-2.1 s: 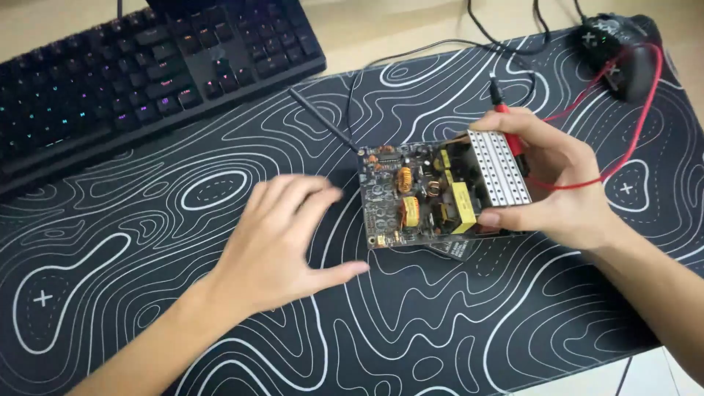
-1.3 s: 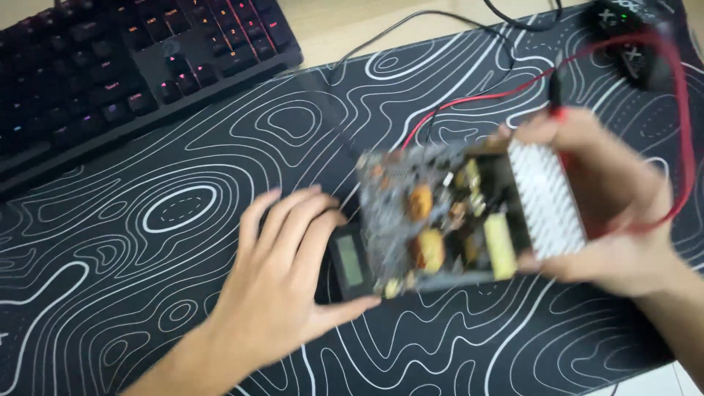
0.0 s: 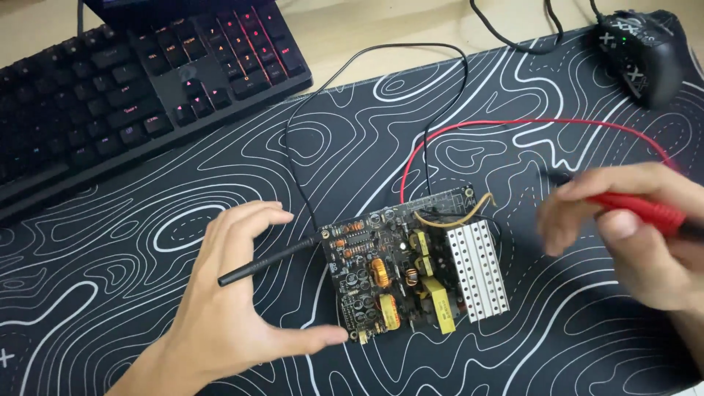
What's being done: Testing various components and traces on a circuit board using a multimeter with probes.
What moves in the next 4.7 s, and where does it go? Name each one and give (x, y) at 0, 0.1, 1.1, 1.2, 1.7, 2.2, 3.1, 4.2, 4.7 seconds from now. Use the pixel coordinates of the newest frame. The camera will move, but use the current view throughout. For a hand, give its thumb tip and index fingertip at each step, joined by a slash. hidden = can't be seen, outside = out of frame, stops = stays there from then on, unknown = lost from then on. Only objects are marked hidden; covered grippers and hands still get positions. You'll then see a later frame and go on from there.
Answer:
red multimeter probe: (632, 206) (616, 207) (570, 243) (571, 246) (556, 268) (561, 273) (565, 238) (658, 47) (659, 48)
left hand: (343, 340)/(291, 215) (345, 348)/(302, 208) (338, 347)/(323, 200) (335, 348)/(319, 198) (279, 289)/(238, 299) (371, 332)/(370, 273) (368, 320)/(382, 273) stops
right hand: (602, 224)/(567, 183) (604, 209)/(547, 191) (529, 249)/(527, 245) (529, 254)/(531, 249) (512, 267)/(511, 266) (517, 270)/(516, 271) (524, 248)/(508, 252) (641, 76)/(647, 33) (642, 79)/(647, 36)

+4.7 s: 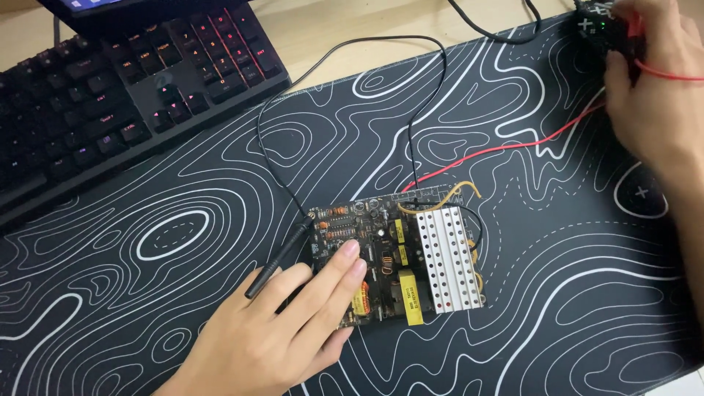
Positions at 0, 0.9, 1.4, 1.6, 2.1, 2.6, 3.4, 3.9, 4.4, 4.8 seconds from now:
red multimeter probe: (635, 26) (636, 27) (634, 32) (602, 86) (555, 206) (545, 223) (546, 229) (560, 222) (548, 206) (544, 199)
left hand: (352, 318)/(359, 267) (353, 319)/(358, 267) (349, 316)/(359, 267) (349, 317)/(359, 266) (345, 316)/(356, 265) (346, 313)/(357, 263) (347, 314)/(353, 263) (338, 313)/(345, 263) stops
right hand: (621, 60)/(622, 15) (621, 55)/(621, 12) (613, 59)/(623, 9) (567, 83)/(562, 66) (523, 222)/(490, 212) (506, 242)/(487, 243) (504, 241)/(486, 237) (508, 231)/(493, 225) (504, 219)/(488, 217) (502, 216)/(484, 215)

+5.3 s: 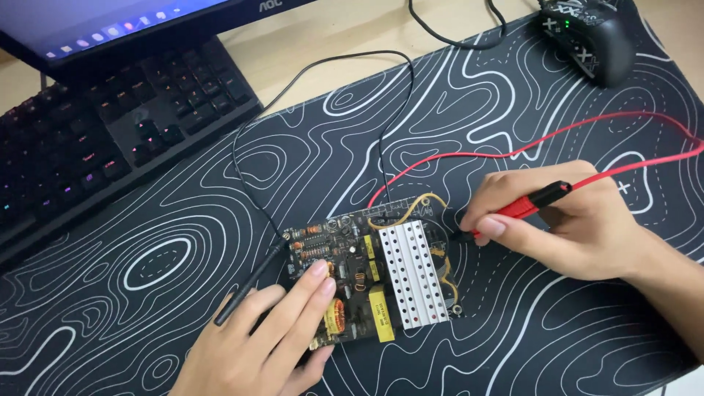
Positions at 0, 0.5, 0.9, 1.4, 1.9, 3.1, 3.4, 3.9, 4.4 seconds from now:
red multimeter probe: (517, 209) (514, 211) (514, 208) (512, 208) (514, 207) (517, 241) (513, 240) (516, 244) (506, 252)
right hand: (479, 224)/(468, 231) (476, 228)/(461, 232) (479, 221)/(465, 225) (478, 222)/(463, 224) (482, 218)/(473, 229) (474, 248)/(461, 248) (474, 251)/(459, 248) (475, 253)/(465, 255) (467, 264)/(455, 262)

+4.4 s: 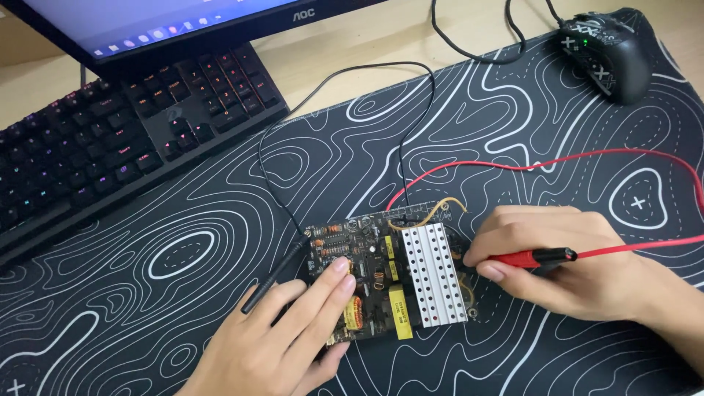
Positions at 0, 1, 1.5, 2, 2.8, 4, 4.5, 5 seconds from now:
red multimeter probe: (523, 260) (529, 268) (526, 270) (523, 275) (535, 287) (538, 279) (543, 274) (532, 289)
right hand: (483, 269)/(471, 267) (488, 268)/(483, 270) (485, 270)/(480, 272) (482, 274)/(474, 274) (492, 290)/(486, 289) (492, 281)/(483, 279) (501, 279)/(512, 278) (486, 290)/(499, 290)

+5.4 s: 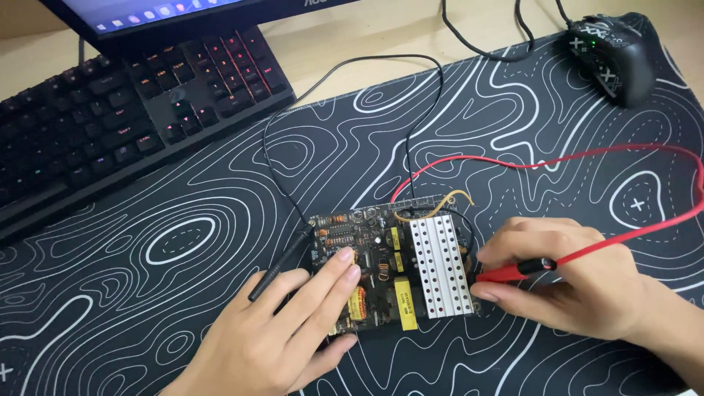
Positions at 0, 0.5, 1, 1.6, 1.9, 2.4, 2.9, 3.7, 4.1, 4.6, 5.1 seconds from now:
red multimeter probe: (512, 272) (512, 271) (519, 269) (513, 272) (516, 271) (515, 279) (513, 268) (527, 281) (538, 281) (535, 251) (540, 268)
left hand: (356, 327)/(353, 272) (356, 323)/(354, 272) (354, 320)/(353, 271) (354, 320)/(352, 269) (355, 321)/(351, 269) (340, 337)/(352, 282) (342, 327)/(351, 277) (368, 323)/(369, 275) (369, 318)/(357, 266) (375, 321)/(358, 268) (378, 322)/(359, 269)
right hand: (479, 298)/(481, 269) (483, 301)/(478, 278) (486, 291)/(481, 267) (482, 295)/(482, 272) (483, 291)/(494, 275) (477, 290)/(481, 277) (484, 281)/(477, 265) (487, 301)/(489, 282) (492, 293)/(491, 283) (496, 280)/(489, 267) (496, 287)/(495, 282)

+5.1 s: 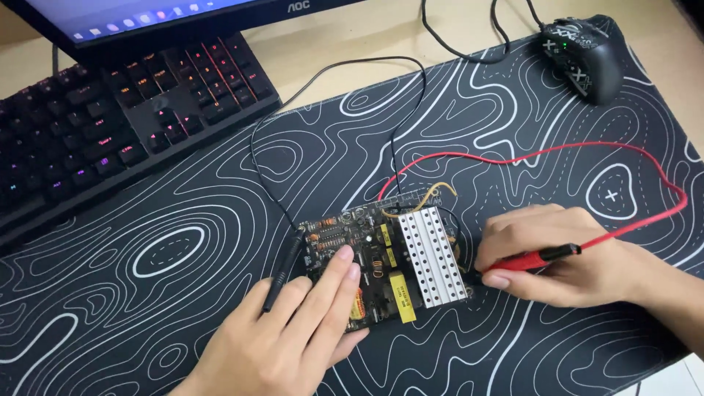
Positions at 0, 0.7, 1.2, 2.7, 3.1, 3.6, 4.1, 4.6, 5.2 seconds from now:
red multimeter probe: (526, 261) (538, 292) (542, 292) (541, 283) (524, 256) (521, 289) (498, 310) (501, 281) (521, 274)
right hand: (486, 281)/(484, 277) (488, 295)/(486, 289) (491, 295)/(489, 290) (495, 290)/(491, 286) (476, 278)/(488, 281) (466, 290)/(480, 287) (459, 315)/(470, 291) (468, 306)/(465, 277) (553, 282)/(516, 263)

